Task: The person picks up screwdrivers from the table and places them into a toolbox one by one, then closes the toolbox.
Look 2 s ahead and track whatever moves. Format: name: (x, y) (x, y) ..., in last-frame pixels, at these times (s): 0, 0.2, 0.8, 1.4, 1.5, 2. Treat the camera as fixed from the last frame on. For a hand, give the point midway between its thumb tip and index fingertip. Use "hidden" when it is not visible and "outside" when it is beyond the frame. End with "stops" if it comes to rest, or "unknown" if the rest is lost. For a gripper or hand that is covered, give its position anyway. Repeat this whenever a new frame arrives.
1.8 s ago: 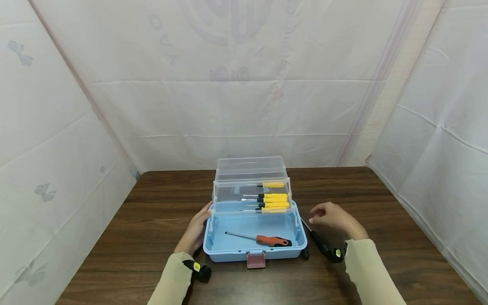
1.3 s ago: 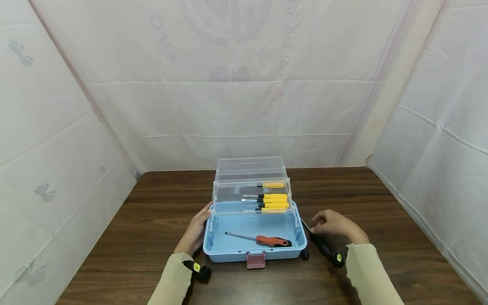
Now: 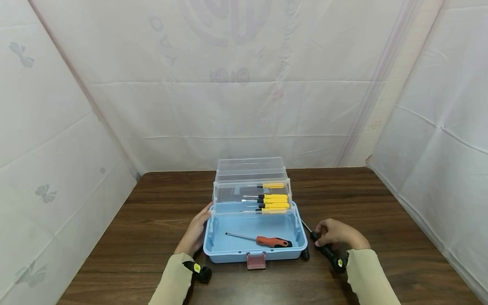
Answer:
black-handled screwdriver: (317, 238) (317, 238) (316, 233) (317, 217) (317, 215) (315, 208)
right hand: (312, 241) (312, 241) (313, 236) (314, 221) (313, 219) (311, 211)

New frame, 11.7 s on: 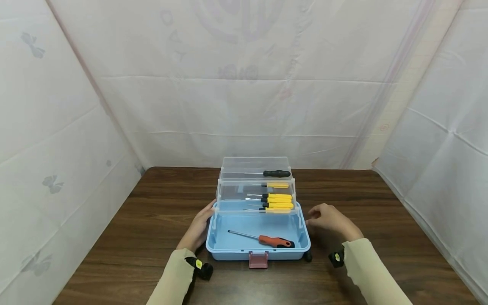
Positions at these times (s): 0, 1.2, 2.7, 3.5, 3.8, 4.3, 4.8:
black-handled screwdriver: (308, 255) (308, 255) (312, 230) (311, 226) (311, 225) (313, 222) (315, 217)

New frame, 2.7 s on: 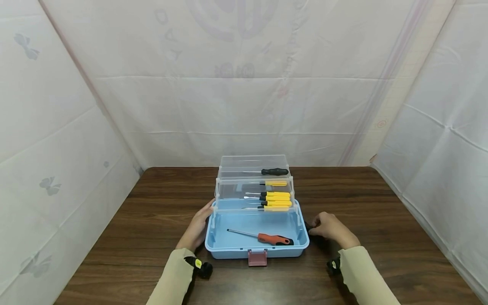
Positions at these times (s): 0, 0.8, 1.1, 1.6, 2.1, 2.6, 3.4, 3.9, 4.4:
black-handled screwdriver: (311, 228) (310, 223) (310, 223) (311, 220) (313, 215) (314, 208) (314, 195) (309, 187) (303, 180)
right hand: (306, 233) (309, 231) (309, 231) (309, 229) (311, 223) (311, 215) (310, 201) (306, 194) (300, 186)

